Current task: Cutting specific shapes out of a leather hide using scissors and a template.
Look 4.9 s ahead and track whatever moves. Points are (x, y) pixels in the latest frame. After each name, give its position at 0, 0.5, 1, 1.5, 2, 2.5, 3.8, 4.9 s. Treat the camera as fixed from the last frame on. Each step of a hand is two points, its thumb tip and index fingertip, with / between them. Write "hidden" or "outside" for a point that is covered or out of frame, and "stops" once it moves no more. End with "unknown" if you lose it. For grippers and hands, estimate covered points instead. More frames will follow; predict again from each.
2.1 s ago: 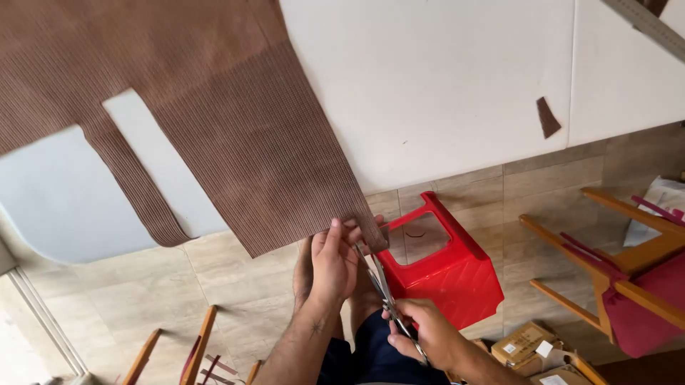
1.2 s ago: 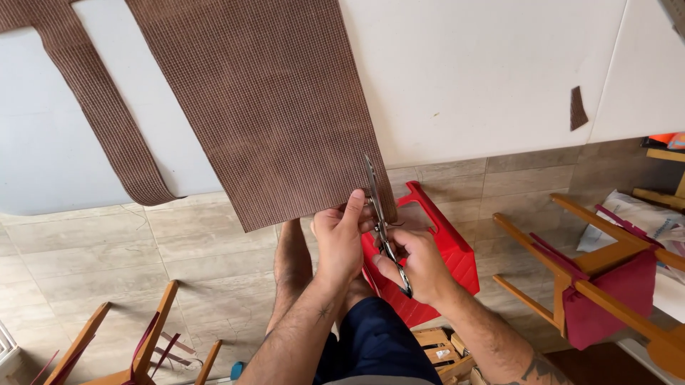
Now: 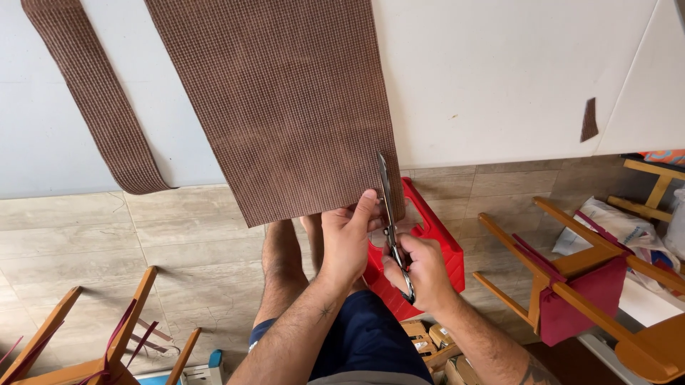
metal scissors with black handles: (391, 231) (389, 212) (389, 212) (389, 208) (390, 191) (388, 194) (381, 162) (374, 119)
large brown leather hide: (280, 96) (281, 98) (287, 100) (284, 97) (287, 99) (286, 93) (280, 87) (264, 60)
left hand: (373, 188)/(379, 195) (367, 184)/(357, 173) (369, 188)/(361, 177) (362, 192)/(352, 178) (365, 193)/(359, 182) (337, 190)/(331, 179) (339, 193)/(340, 182) (342, 199)/(337, 178)
right hand: (382, 257)/(384, 260) (378, 243)/(380, 234) (378, 240)/(382, 239) (379, 242)/(378, 229) (380, 221)/(382, 221) (376, 230)/(377, 226) (362, 206)/(368, 197) (363, 161)/(373, 167)

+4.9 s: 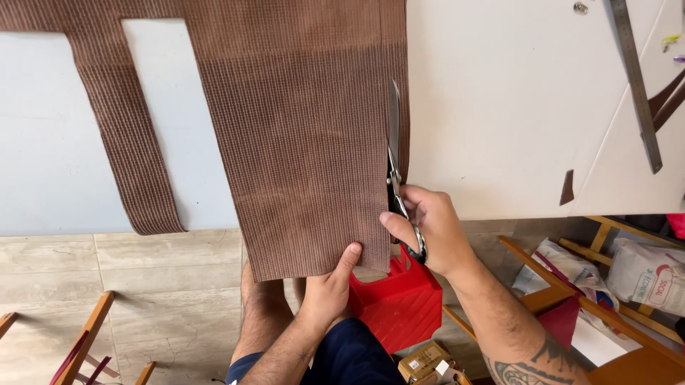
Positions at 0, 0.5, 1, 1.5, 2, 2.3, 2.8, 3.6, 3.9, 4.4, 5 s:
metal scissors with black handles: (395, 176) (395, 175) (393, 150) (392, 148) (388, 152) (385, 132) (387, 127) (383, 88) (386, 94) (382, 50) (383, 56)
large brown leather hide: (289, 107) (293, 101) (281, 86) (271, 80) (183, 11) stops
left hand: (354, 246)/(347, 223) (355, 245)/(348, 223) (353, 247)/(346, 226) (353, 248)/(348, 227) (320, 127)/(320, 70) (295, 45)/outside (291, 39)/outside (284, 33)/outside stops
right hand: (382, 214)/(391, 220) (381, 208)/(394, 223) (382, 189)/(387, 194) (378, 182)/(387, 198) (375, 185)/(386, 198) (372, 170)/(395, 179) (371, 160)/(384, 172) (367, 129)/(377, 140) (371, 131)/(379, 145) (371, 102)/(377, 111) (368, 102)/(374, 115)

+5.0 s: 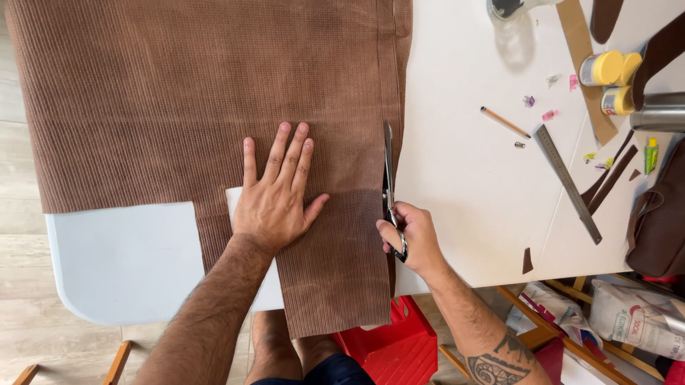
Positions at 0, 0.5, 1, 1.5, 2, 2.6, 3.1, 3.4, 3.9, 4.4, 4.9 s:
metal scissors with black handles: (389, 194) (387, 171) (390, 171) (390, 174) (390, 147) (390, 141) (388, 127) (389, 134) (391, 107) (391, 110) (389, 81)
right hand: (378, 224)/(383, 232) (379, 204)/(382, 208) (382, 200)/(385, 208) (382, 202)/(385, 210) (379, 174)/(385, 188) (379, 174)/(383, 178) (376, 158)/(381, 168) (377, 167)/(380, 172) (381, 140)/(385, 146) (383, 144)/(383, 148) (380, 116)/(384, 122)

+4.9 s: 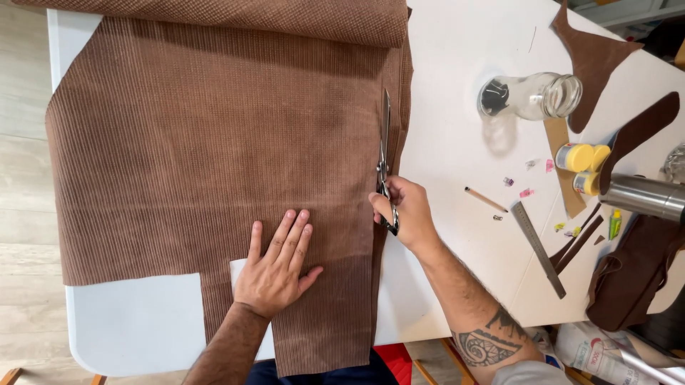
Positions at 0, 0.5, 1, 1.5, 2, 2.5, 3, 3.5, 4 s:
metal scissors with black handles: (383, 167) (385, 172) (387, 152) (384, 156) (363, 243) (362, 246) (363, 244) (368, 230) (369, 230)
large brown leather hide: (230, 163) (230, 163) (230, 163) (230, 163) (230, 163) (252, 121) (240, 152) stops
left hand: (323, 265)/(312, 222) (325, 266)/(310, 221) (325, 267)/(311, 223) (324, 271)/(311, 220) (307, 334)/(300, 293) (360, 23)/outside (355, 199)/(337, 122) stops
right hand: (373, 197)/(376, 202) (374, 200)/(377, 205) (377, 176)/(384, 189) (375, 183)/(385, 194) (354, 266)/(356, 271) (353, 268)/(355, 272) (354, 269)/(355, 265) (358, 251)/(356, 252) (359, 253)/(355, 253)

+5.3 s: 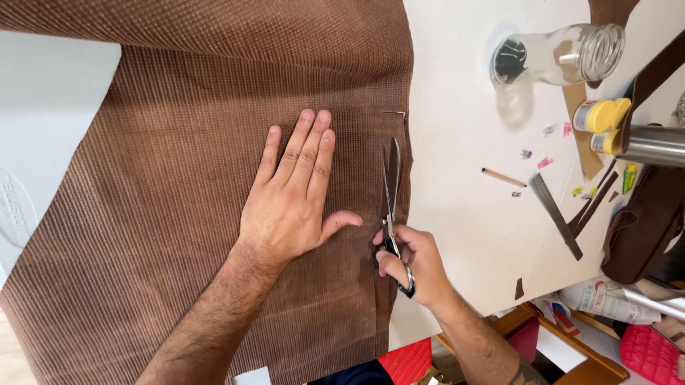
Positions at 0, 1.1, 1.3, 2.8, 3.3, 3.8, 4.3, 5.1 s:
metal scissors with black handles: (390, 222) (391, 189) (391, 183) (480, 200) (483, 192) stops
long brown leather strip: hidden hidden hidden (375, 263) (375, 263) (383, 296) (415, 280) (595, 337)
left hand: (368, 225)/(330, 131) (371, 223)/(328, 132) (370, 223)/(328, 132) (393, 191)/(401, 141) (388, 189)/(390, 174) (386, 194)/(413, 144) (377, 181)/(401, 142) outside
right hand: (379, 253)/(375, 247) (381, 220)/(378, 216) (380, 212)/(379, 213) (463, 230)/(482, 212) (452, 243)/(478, 222) (393, 200)/(413, 167) (454, 263)/(454, 284) unknown

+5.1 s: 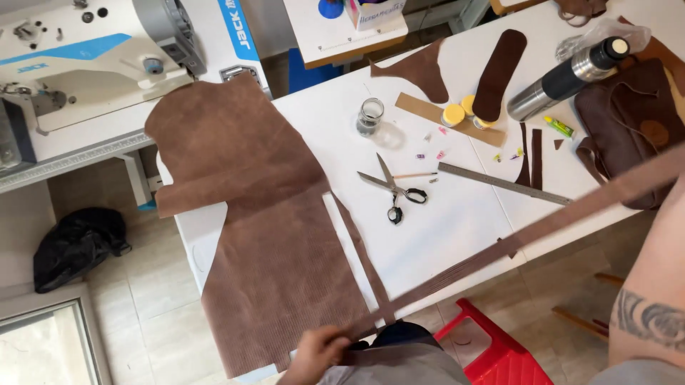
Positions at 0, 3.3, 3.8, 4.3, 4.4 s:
large brown leather hide: (257, 214) (257, 214) (257, 214) (271, 217) (267, 225)
long brown leather strip: (508, 246) (431, 184) stops
tan cardboard template strip: (448, 119) (448, 119) (472, 130) (570, 175) (566, 182)
small jar with yellow lid: (453, 115) (453, 115) (453, 115) (507, 155) (498, 163)

